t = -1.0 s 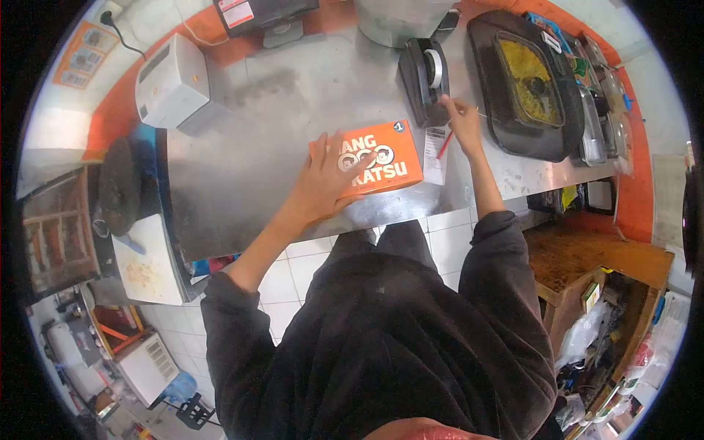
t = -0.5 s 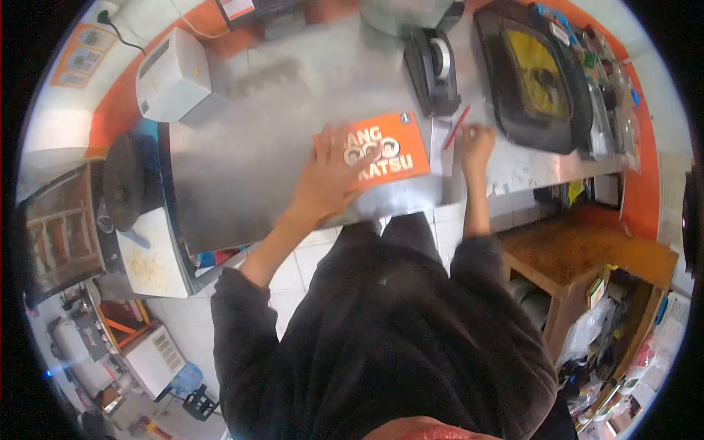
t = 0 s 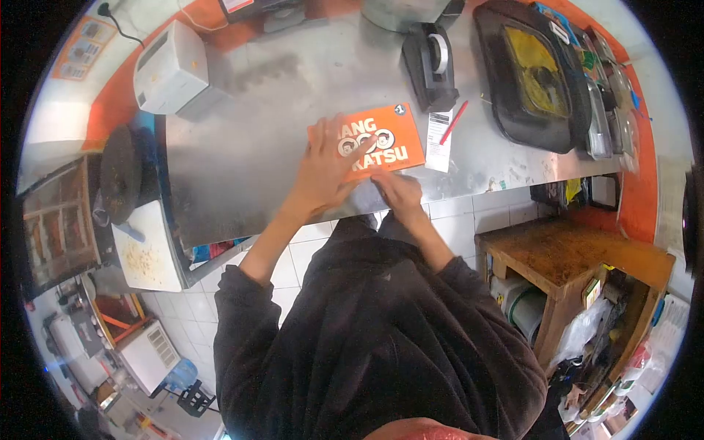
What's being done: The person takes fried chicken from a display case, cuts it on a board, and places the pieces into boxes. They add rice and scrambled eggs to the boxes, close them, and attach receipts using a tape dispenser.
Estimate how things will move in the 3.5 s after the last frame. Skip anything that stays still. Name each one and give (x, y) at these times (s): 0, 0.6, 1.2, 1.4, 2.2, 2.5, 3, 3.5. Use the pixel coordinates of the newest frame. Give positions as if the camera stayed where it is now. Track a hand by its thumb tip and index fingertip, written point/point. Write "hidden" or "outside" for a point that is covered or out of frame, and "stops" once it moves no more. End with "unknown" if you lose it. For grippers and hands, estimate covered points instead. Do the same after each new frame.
white paper receipt: (438, 142) (448, 135) (442, 126) (444, 131) (448, 128) (433, 126) (357, 143) (358, 145)
red pen: (453, 122) (470, 108) (427, 22) stops
left hand: (362, 177)/(375, 139) (460, 168)/(447, 140) (442, 147)/(424, 139) (441, 151)/(424, 138) (447, 142)/(437, 134) (426, 148)/(405, 125) (362, 165)/(353, 134) (359, 166)/(342, 132)
right hand: (379, 174)/(386, 152) (470, 117)/(476, 105) (455, 49)/(455, 44) (446, 91)/(446, 95) (468, 132)/(473, 127) (495, 124)/(487, 126) (382, 136)/(369, 118) (381, 112)/(415, 64)

